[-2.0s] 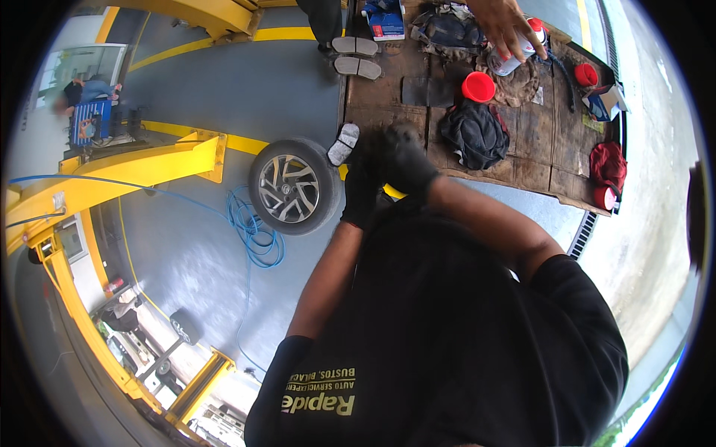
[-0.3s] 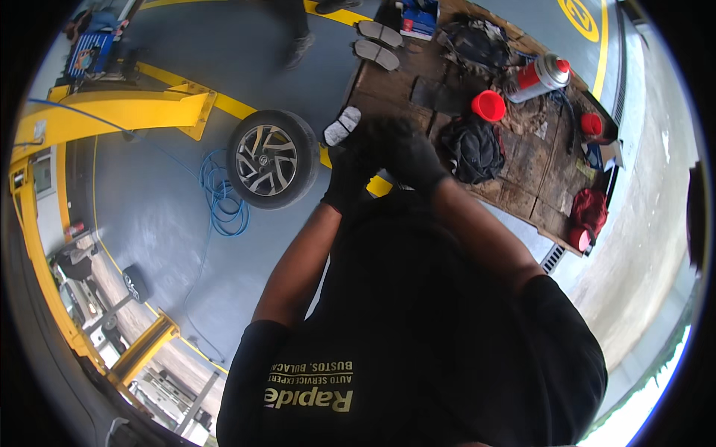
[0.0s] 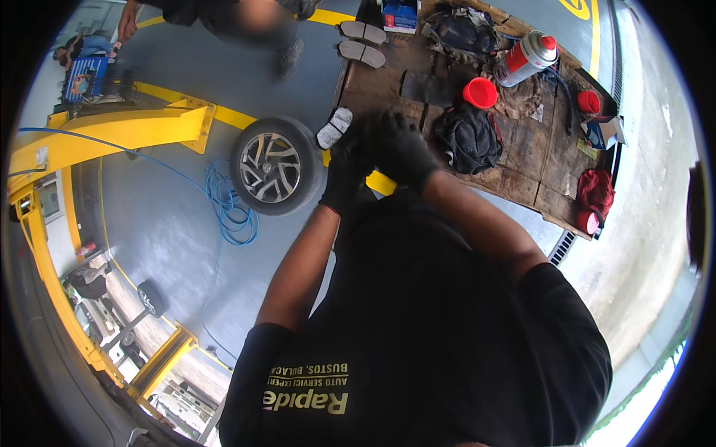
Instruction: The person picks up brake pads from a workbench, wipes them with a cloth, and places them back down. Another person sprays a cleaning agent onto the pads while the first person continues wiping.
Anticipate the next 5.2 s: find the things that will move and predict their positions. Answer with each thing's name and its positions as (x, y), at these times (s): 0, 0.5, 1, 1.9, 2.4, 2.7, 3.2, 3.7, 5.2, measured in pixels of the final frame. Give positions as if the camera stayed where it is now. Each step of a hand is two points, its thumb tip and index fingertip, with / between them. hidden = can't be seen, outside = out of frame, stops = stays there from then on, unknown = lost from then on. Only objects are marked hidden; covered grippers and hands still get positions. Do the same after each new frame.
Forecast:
dark sandpaper sheet: (377, 125) (374, 125) (380, 124) (385, 133) (382, 130) (375, 122) (366, 122) (471, 113) (366, 130)
dark worn brake pad: hidden hidden hidden hidden hidden (369, 128) (374, 118) (390, 128) hidden
left hand: (372, 152)/(376, 144) (372, 156)/(373, 147) (373, 158)/(374, 146) (364, 162)/(362, 156) (364, 164)/(362, 158) (367, 163)/(361, 156) (377, 163)/(363, 147) (402, 143)/(384, 121) (387, 168)/(376, 156)
right hand: (374, 152)/(370, 129) (361, 167)/(365, 132) (361, 167)/(374, 128) (354, 161)/(374, 132) (343, 170)/(372, 134) (353, 157)/(380, 127) (374, 144)/(376, 126) (483, 121)/(473, 111) (388, 146)/(385, 126)

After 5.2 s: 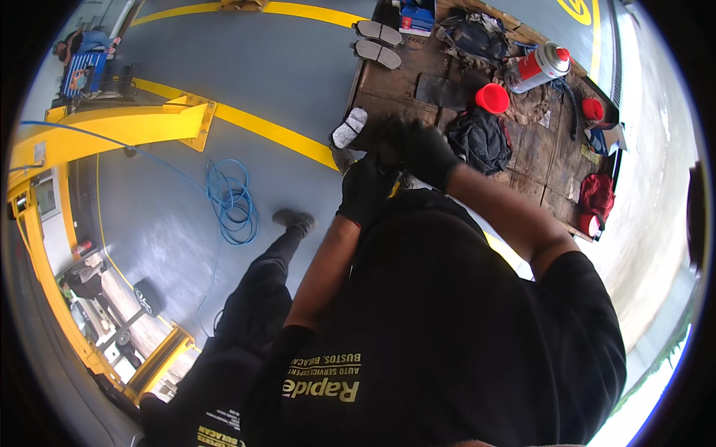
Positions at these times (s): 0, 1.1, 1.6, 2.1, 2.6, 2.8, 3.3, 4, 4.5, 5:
dark sandpaper sheet: (377, 132) (378, 138) (388, 134) (384, 135) (388, 138) (386, 136) (391, 140) (389, 147) (392, 149) (386, 146)
dark worn brake pad: hidden hidden (387, 156) (384, 156) (384, 159) (384, 156) (385, 158) (390, 141) stops
left hand: (397, 170)/(386, 158) (396, 170)/(381, 164) (397, 167)/(374, 163) (394, 169)/(375, 160) (391, 168)/(372, 161) (388, 167)/(374, 162) (381, 166)/(373, 161) (382, 166)/(372, 158) (382, 164)/(374, 159) (388, 169)/(376, 155)
right hand: (399, 148)/(396, 129) (383, 159)/(385, 143) (395, 151)/(390, 137) (389, 157)/(381, 146) (397, 156)/(393, 137) (392, 161)/(391, 141) (385, 160)/(394, 148) (384, 156)/(393, 143) stops

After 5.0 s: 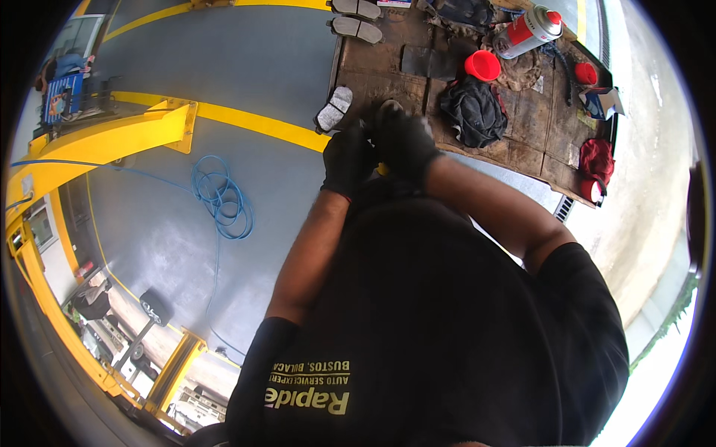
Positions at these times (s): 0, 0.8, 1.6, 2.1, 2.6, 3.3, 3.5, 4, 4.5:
dark sandpaper sheet: (378, 123) (377, 114) (382, 106) (410, 106) (380, 112) (423, 82) (410, 109) (390, 108) (357, 112)
left hand: (382, 147)/(368, 133) (390, 145)/(382, 138) (395, 148)/(379, 140) (386, 144)/(371, 149) (382, 139)/(380, 143) (388, 143)/(362, 128) (399, 144)/(372, 123) (403, 139)/(379, 125) (398, 136)/(372, 122)
right hand: (373, 133)/(381, 120) (388, 138)/(387, 112) (381, 129)/(375, 111) (416, 119)/(402, 102) (397, 130)/(378, 114) (431, 86)/(420, 67) (420, 103)/(413, 87) (396, 107)/(402, 97) (377, 106)/(372, 92)

